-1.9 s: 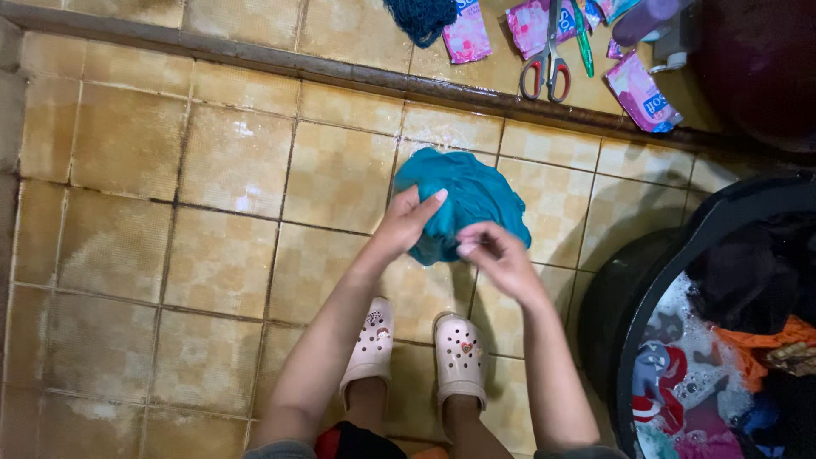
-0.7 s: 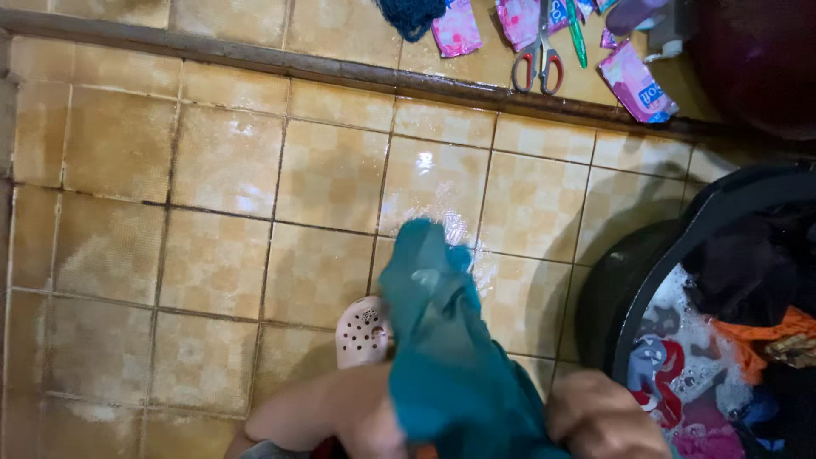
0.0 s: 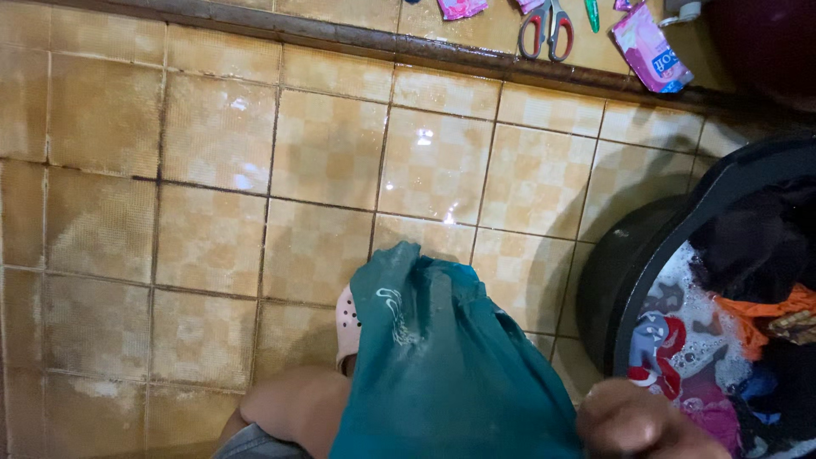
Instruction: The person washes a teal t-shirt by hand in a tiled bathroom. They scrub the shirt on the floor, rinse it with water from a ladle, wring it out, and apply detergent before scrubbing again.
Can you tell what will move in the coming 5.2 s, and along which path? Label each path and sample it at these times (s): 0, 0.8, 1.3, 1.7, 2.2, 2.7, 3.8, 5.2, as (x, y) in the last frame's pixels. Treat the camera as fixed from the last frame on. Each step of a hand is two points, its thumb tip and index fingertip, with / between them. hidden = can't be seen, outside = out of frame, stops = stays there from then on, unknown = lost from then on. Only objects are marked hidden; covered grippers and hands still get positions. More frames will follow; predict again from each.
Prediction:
teal t-shirt: (446, 370) (435, 237) (432, 233) (414, 226) (444, 220) (463, 157) (357, 232) (391, 167)
left hand: (449, 335)/(426, 251) (390, 204)/(367, 156) (327, 180)/(332, 174) (365, 197)/(345, 166) (311, 178)/(312, 175) (368, 195)/(326, 171) (42, 157)/outside (394, 193)/(399, 167)
right hand: (655, 450)/(633, 443) (540, 277)/(543, 256) (596, 235)/(613, 228) (443, 279)/(466, 272) (562, 234)/(577, 224) (535, 199)/(560, 179) (603, 192)/(572, 189) (516, 292)/(525, 302)

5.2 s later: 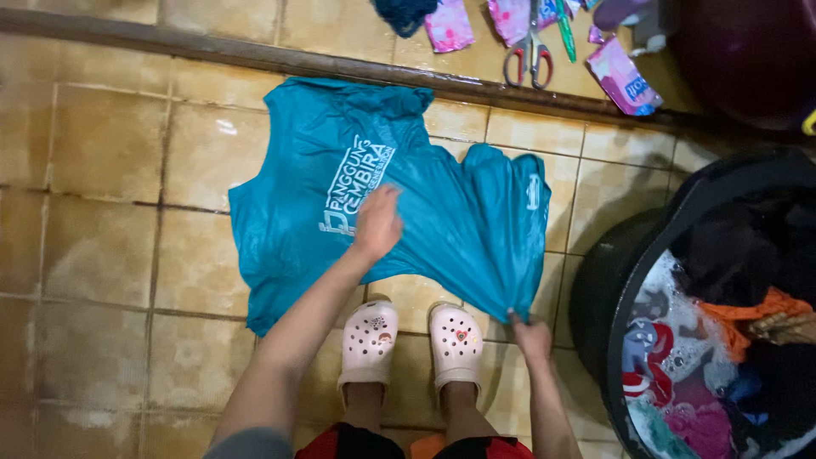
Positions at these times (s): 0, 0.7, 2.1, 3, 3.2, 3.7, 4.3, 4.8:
teal t-shirt: (389, 191) (394, 222) (401, 204) (343, 301) (324, 278) (354, 280) (345, 210) (392, 225)
left hand: (393, 214)/(397, 190) (366, 201)/(378, 192) (268, 306)/(270, 300) outside outside outside outside (280, 328)/(266, 307)
right hand: (511, 306)/(520, 317) (525, 197)/(519, 197) (505, 290)/(504, 291) (610, 259)/(612, 254) (513, 302)/(520, 256) (650, 211)/(673, 166) (744, 201)/(757, 191) (511, 289)/(534, 273)

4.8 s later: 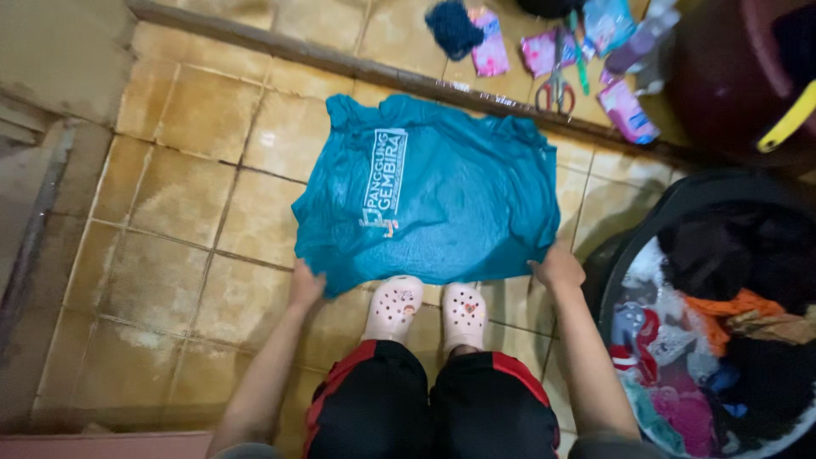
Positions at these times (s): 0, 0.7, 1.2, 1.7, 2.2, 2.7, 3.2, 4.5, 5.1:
teal t-shirt: (431, 191) (391, 182) (404, 185) (382, 179) (386, 177) (394, 189) (389, 184) (406, 204) (406, 204)
left hand: (323, 269)/(313, 251) (351, 261)/(339, 224) (362, 253)/(337, 220) (370, 276)/(328, 221) (371, 277)/(329, 218) (371, 279)/(333, 219) (366, 281)/(332, 219) (482, 259)/(504, 220) (662, 305)/(663, 277)
right hand: (533, 263)/(556, 251) (371, 276)/(368, 257) (533, 240)/(549, 237) (394, 248)/(390, 240) (378, 251)/(377, 240) (479, 229)/(489, 224) (448, 270)/(449, 266) (689, 282)/(677, 263) (658, 278)/(648, 262)

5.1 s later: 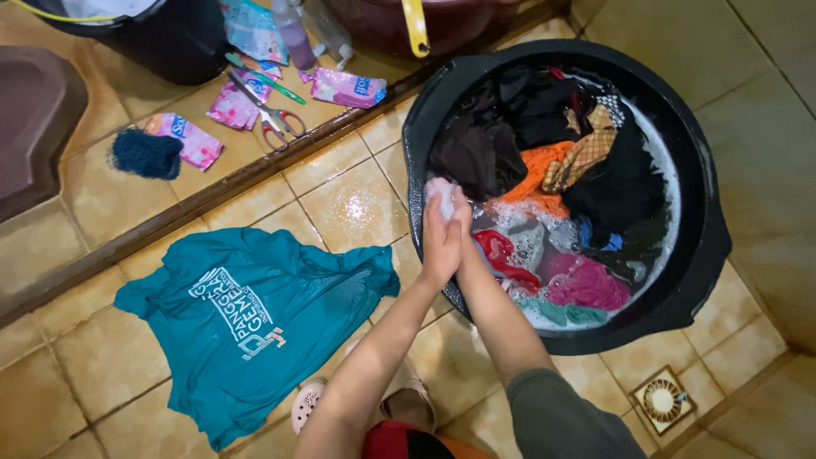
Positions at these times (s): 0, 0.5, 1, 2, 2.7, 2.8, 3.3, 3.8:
teal t-shirt: (249, 319) (249, 319) (249, 319) (249, 319) (260, 310) (264, 305) (247, 313) (257, 309)
left hand: (452, 221)/(437, 199) (307, 221)/(338, 210) (190, 331)/(206, 322) (438, 199)/(446, 210) (266, 341)/(250, 330) (279, 352)/(244, 338) (291, 383)/(219, 367) (295, 387)/(223, 363)
right hand: (458, 183)/(441, 179) (351, 205)/(328, 205) (348, 237)/(336, 232) (476, 210)/(466, 205) (362, 256)/(371, 238) (375, 257)/(384, 234) (275, 381)/(256, 375) (353, 249)/(356, 233)

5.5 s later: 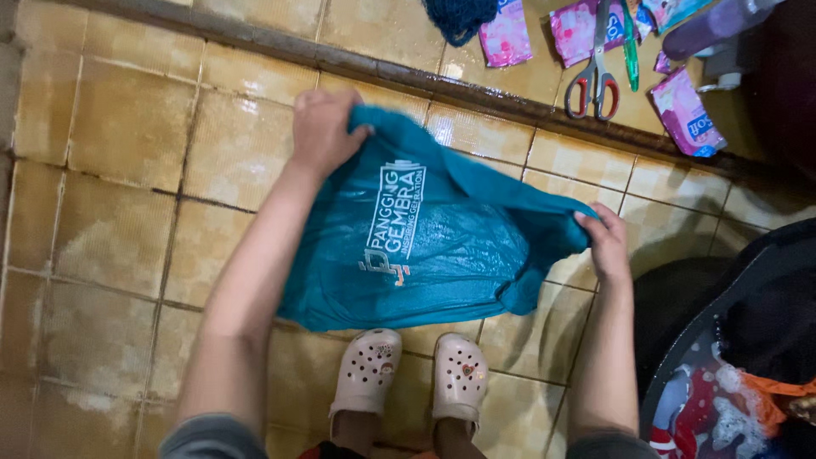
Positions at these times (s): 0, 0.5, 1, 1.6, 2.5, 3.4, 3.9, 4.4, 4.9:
teal t-shirt: (421, 229) (388, 215) (380, 226) (393, 233) (416, 244) (394, 236) (419, 241) (412, 244) (402, 233)
left hand: (367, 144)/(354, 118) (364, 267)/(345, 228) (366, 311)/(342, 231) (372, 309)/(355, 268) (372, 290)/(349, 207) (373, 291)/(348, 209) (380, 290)/(355, 207) (386, 278)/(356, 204) (370, 235)/(352, 178)
right hand: (563, 218)/(564, 217) (448, 251)/(444, 242) (403, 301)/(406, 291) (430, 312)/(434, 296) (550, 222)/(556, 220) (383, 246)/(377, 235) (512, 231)/(518, 224) (488, 242)/(499, 248) (423, 267)/(433, 265)

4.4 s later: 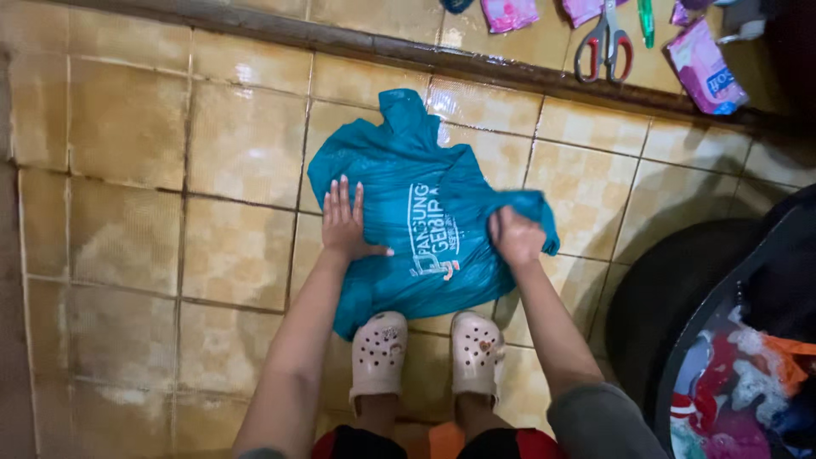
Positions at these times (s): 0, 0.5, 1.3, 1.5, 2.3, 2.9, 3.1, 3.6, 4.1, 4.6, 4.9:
teal t-shirt: (414, 217) (403, 207) (406, 208) (407, 212) (393, 215) (396, 210) (404, 211) (403, 199) (422, 203) (437, 227) (429, 236)
left hand: (390, 253)/(355, 179) (371, 211)/(348, 151) (367, 310)/(361, 283) (369, 315)/(368, 296) (373, 326)/(362, 304) (371, 322)/(360, 299) (375, 319)/(361, 306) (401, 296)/(383, 231) (396, 260)/(381, 193) (402, 264)/(387, 192) (395, 274)/(385, 192)
right hand: (492, 211)/(504, 216) (427, 240)/(437, 237) (439, 215)/(452, 220) (390, 256)/(400, 256) (344, 291)/(350, 281) (354, 281)/(358, 273) (434, 203)/(430, 200) (412, 278)/(413, 267) (435, 259)/(438, 255) (509, 267)/(514, 265) (475, 297)/(477, 294)

